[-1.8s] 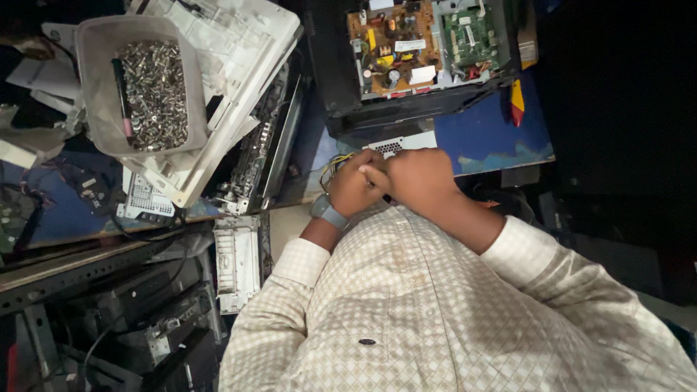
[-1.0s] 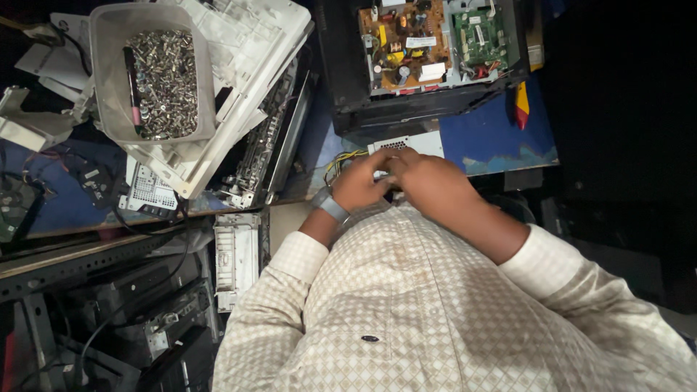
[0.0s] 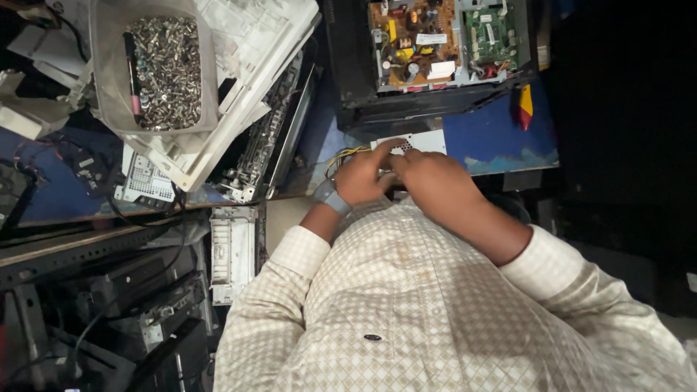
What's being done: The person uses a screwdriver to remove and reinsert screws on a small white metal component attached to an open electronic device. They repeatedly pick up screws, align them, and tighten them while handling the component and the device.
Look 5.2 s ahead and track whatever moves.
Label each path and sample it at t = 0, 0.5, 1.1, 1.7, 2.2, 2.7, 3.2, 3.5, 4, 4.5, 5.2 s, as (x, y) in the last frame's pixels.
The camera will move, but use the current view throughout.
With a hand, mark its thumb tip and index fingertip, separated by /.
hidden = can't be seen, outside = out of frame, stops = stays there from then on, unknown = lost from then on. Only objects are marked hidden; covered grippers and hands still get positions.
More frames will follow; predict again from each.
left hand: (394, 176)/(401, 144) (400, 184)/(393, 172) (401, 184)/(392, 171) (404, 182)/(396, 161) (403, 181)/(402, 170) (377, 185)/(376, 146) (377, 182)/(377, 143) (377, 181)/(377, 143) (377, 182)/(376, 141) (376, 181)/(376, 143) (383, 153)/(396, 135)
right hand: (400, 180)/(403, 169) (393, 191)/(393, 165) (395, 196)/(394, 173) (393, 185)/(393, 161) (394, 180)/(403, 166) (404, 165)/(417, 156) (409, 181)/(413, 178) (401, 181)/(400, 174) (403, 171)/(403, 167) (407, 176)/(407, 166) (393, 183)/(398, 179)

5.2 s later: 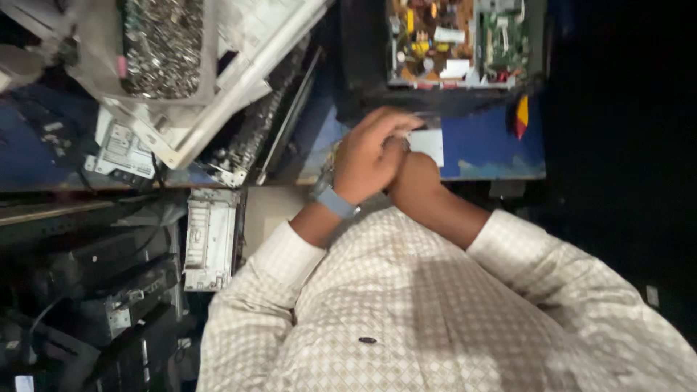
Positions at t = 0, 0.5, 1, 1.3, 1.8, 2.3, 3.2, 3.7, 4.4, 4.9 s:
green-handled screwdriver: hidden (409, 160) hidden hidden hidden hidden (448, 169) (450, 187) (417, 149) (446, 170)
small metal screw: hidden hidden hidden hidden hidden hidden hidden hidden outside (613, 188)
left hand: (395, 144)/(411, 127) (482, 290)/(523, 290) (460, 275)/(492, 274) (461, 275)/(486, 279) (377, 163)/(380, 143) (378, 177)/(383, 133) (379, 182)/(383, 146) (440, 171)/(446, 184) (425, 157)/(431, 166) (474, 178)/(479, 164)
right hand: (393, 178)/(398, 174) (401, 178)/(403, 174) (404, 176)/(406, 174) (408, 173)/(407, 167) (410, 180)/(414, 180) (409, 183)/(409, 179) (450, 185)/(448, 178) (455, 202)/(458, 180) outside (567, 169)/(562, 166)

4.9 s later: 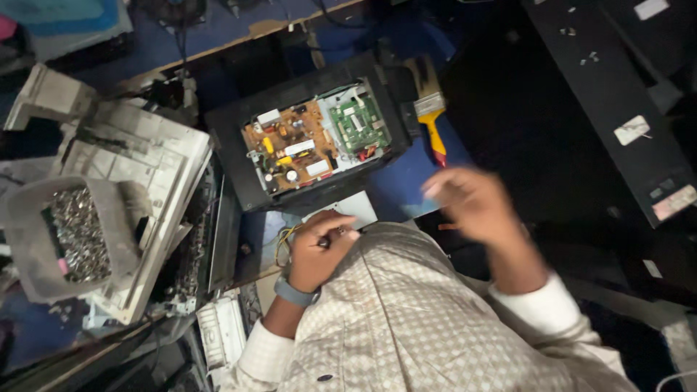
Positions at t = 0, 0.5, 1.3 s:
green-handled screwdriver: (325, 241) (328, 260) (351, 245)
small metal screw: (488, 186) (357, 244) (290, 238)
left hand: (355, 236)/(353, 221) (356, 252)/(354, 247) (272, 231)/(277, 226)
right hand: (433, 190)/(428, 190) (361, 249)/(357, 251) (364, 257)/(359, 240)

